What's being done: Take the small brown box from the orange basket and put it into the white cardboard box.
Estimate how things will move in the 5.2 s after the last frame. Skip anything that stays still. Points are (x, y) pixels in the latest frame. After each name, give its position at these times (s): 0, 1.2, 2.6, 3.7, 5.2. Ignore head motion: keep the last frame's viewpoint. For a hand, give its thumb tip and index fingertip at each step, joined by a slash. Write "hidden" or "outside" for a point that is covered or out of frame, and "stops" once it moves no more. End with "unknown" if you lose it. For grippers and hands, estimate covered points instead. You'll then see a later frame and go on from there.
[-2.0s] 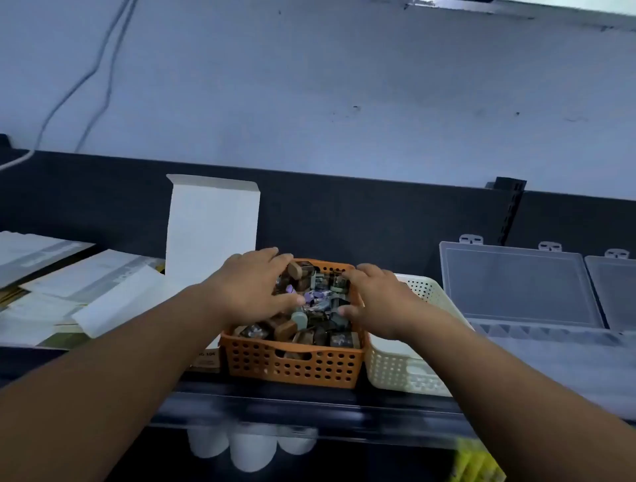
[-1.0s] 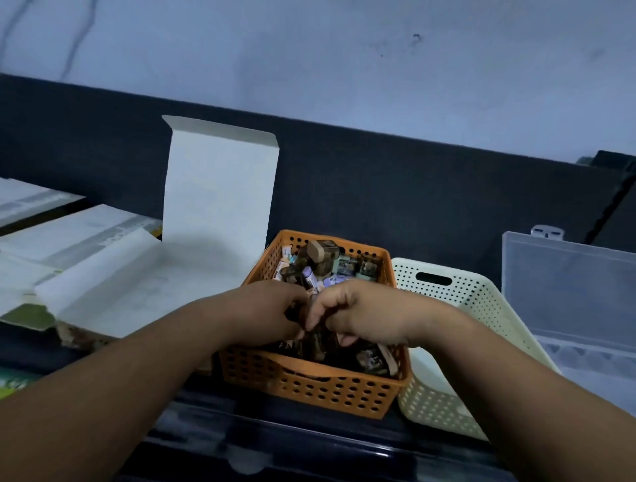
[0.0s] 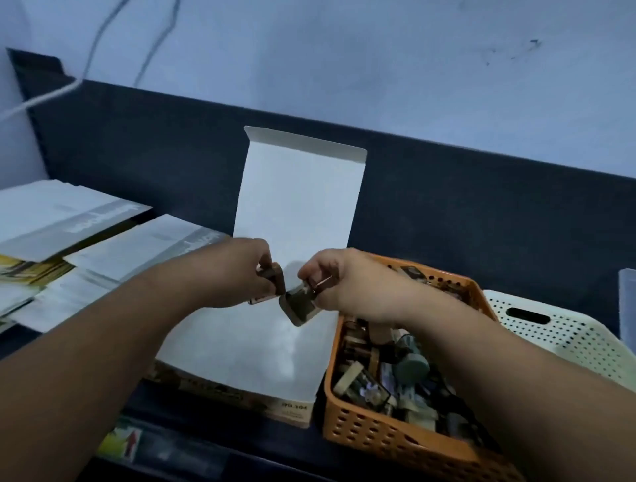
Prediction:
small dark brown box: (269, 282) (257, 298) (257, 298) (257, 298) hidden
small brown box with tan lid: (300, 303) hidden (254, 292) (254, 292) hidden
small green box: (409, 364) (438, 314) hidden (297, 335) (297, 335)
small brown box: hidden hidden (398, 285) (353, 253) (215, 304)
small brown box with brown lid: (404, 281) (404, 281) (461, 278) (402, 275) (283, 294)
left hand: (275, 284)/(272, 271) (391, 324)/(402, 309) (401, 301)/(404, 275) (355, 274)/(366, 242) (395, 318)/(409, 288)
right hand: (315, 298)/(298, 278) (439, 325)/(417, 280) (452, 291)/(440, 261) (385, 289)/(374, 254) (420, 372)/(410, 348)

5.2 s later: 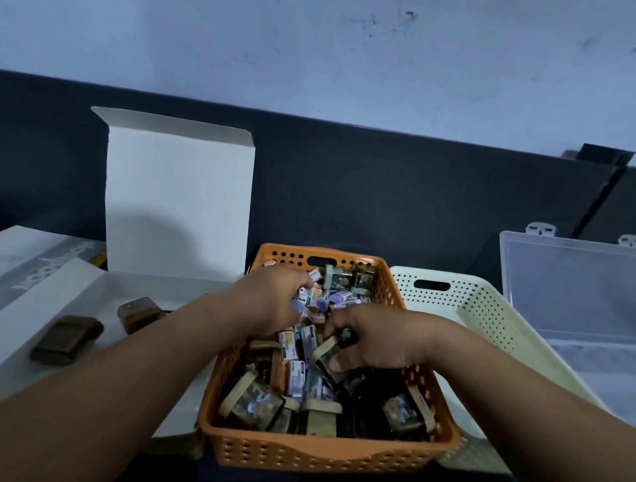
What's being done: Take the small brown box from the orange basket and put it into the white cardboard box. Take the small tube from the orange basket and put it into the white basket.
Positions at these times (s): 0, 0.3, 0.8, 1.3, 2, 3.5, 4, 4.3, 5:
small box with olive lid: (333, 358) (338, 338) (348, 311) (333, 290) (151, 319) hidden hidden hidden (120, 332)
small translucent brown box: hidden hidden hidden (269, 271) (48, 402) stops
small purple tube: hidden hidden hidden hidden hidden (318, 289) (433, 321) (422, 326) hidden
small orange tube: hidden hidden hidden hidden hidden (350, 285) (466, 312) (457, 355) (457, 355)
left hand: (302, 312)/(316, 277) (294, 317)/(301, 299) (307, 307)/(312, 305) (270, 278)/(280, 260) (111, 307)/(115, 276) (309, 281)/(309, 290) (428, 310)/(426, 315) (393, 298)/(389, 268) (269, 306)/(273, 273)
right hand: (326, 365)/(318, 340) (341, 340)/(339, 323) (346, 318)/(345, 294) (331, 295)/(327, 277) (158, 303)/(151, 268) (353, 291)/(355, 291) (466, 322)/(465, 314) (434, 309)/(425, 288) (298, 352)/(297, 313)

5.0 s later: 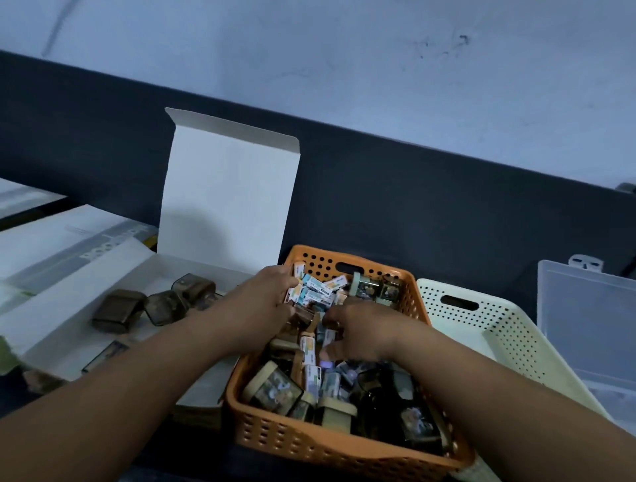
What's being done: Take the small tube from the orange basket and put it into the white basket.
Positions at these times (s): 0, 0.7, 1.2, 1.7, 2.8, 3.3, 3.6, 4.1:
bunch of small purple and teal tubes: (327, 343) (369, 298) hidden hidden hidden hidden (495, 368) (495, 368)
bunch of small white and purple tubes: hidden hidden hidden hidden (331, 319) (375, 297) (463, 308) hidden
left hand: (296, 303)/(303, 273) (298, 303)/(303, 273) (296, 306)/(306, 278) (296, 300)/(306, 271) (293, 299)/(302, 266) (294, 305)/(305, 274) (291, 305)/(315, 284) (293, 305)/(309, 274)
right hand: (319, 352)/(320, 314) (359, 305)/(378, 293) (439, 313)/(449, 302) (326, 324)/(319, 292) (327, 346)/(323, 310) (362, 320)/(372, 285) (441, 326)/(454, 294) (364, 327)/(360, 294)

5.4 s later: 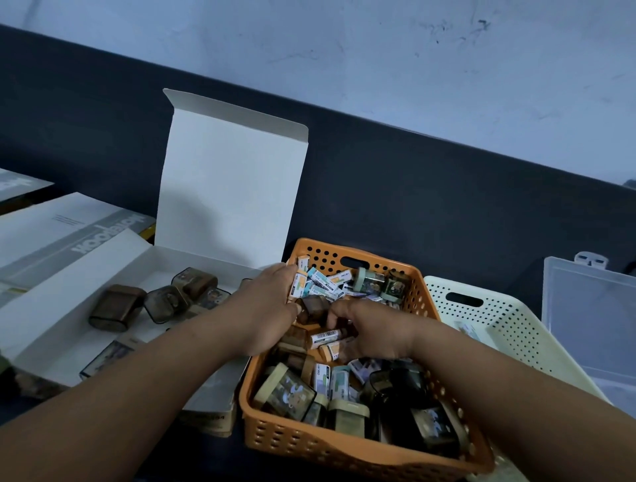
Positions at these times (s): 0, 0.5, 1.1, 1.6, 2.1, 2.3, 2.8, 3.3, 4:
bunch of small orange and purple tubes: (329, 343) (347, 301) (468, 342) hidden hidden hidden hidden hidden hidden
bunch of small teal tubes: hidden (322, 284) (322, 284) (322, 284) (313, 286) (316, 292) (318, 296) (344, 277) (460, 330)
left hand: (301, 297)/(301, 254) (303, 296)/(302, 253) (322, 303)/(321, 277) (303, 297)/(320, 273) (302, 292)/(305, 254) (302, 291)/(305, 254) (302, 293)/(301, 251) (305, 293)/(305, 254) (306, 299)/(313, 270)
right hand: (339, 351)/(326, 329) (350, 323)/(347, 307) (465, 335)/(468, 310) (352, 289)/(348, 268) (318, 305)/(316, 279) (319, 311)/(310, 282) (321, 312)/(314, 295) (349, 292)/(346, 281) (472, 335)/(466, 316)

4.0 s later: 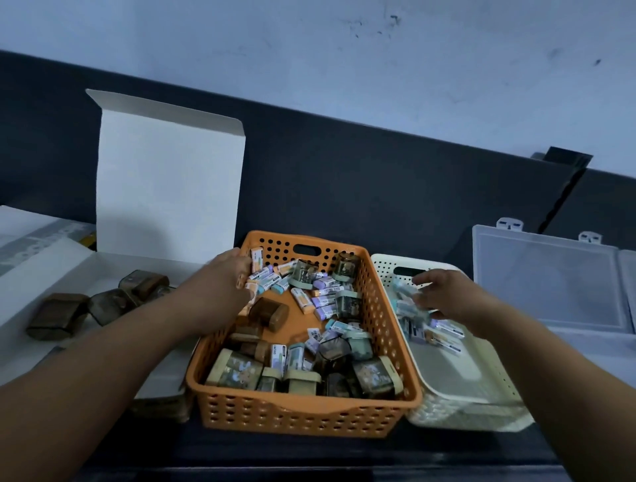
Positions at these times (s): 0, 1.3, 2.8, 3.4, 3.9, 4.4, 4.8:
bunch of small teal tubes: (405, 298) hidden (409, 316) stops
bunch of small teal and white tubes: (266, 279) (271, 288) (319, 255) (407, 299) hidden hidden hidden
bunch of small orange and white tubes: hidden hidden (301, 298) (301, 298) (301, 298) (292, 288) (280, 295)
left hand: (255, 284)/(262, 257) (253, 282)/(250, 246) (254, 282)/(254, 250) (254, 286)/(261, 273) (253, 279)/(256, 252) stops
right hand: (414, 301)/(410, 286) (285, 294)/(258, 275) (326, 270)/(319, 260) (418, 295)/(413, 275) (312, 306)/(293, 289) (299, 313)/(281, 293) (295, 320)/(275, 284)

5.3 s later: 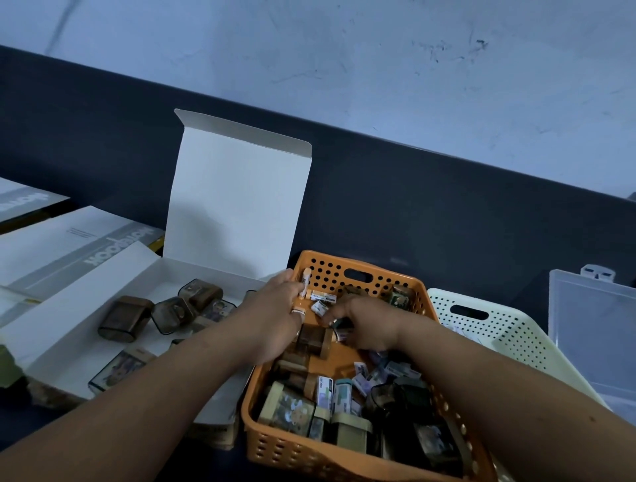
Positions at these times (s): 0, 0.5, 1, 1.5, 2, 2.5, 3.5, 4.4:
bunch of small orange and white tubes: (323, 311) (326, 309) (340, 293) (445, 298) (483, 365) hidden hidden hidden
pair of small white tubes: (323, 296) (323, 296) (323, 296) (323, 296) (323, 296) (323, 296) (317, 276) (332, 280)
left hand: (304, 310)/(307, 273) (305, 309)/(306, 273) (307, 308)/(307, 274) (307, 311)/(320, 293) (307, 316)/(320, 296) (307, 310)/(310, 278) (304, 307)/(306, 273) (308, 308)/(304, 265)
right hand: (350, 341)/(313, 320) (332, 321)/(324, 298) (342, 304)/(338, 297) (450, 313)/(440, 296) (496, 366)/(477, 337) (360, 307)/(344, 291) (313, 283)/(302, 258) (335, 273)/(333, 271)

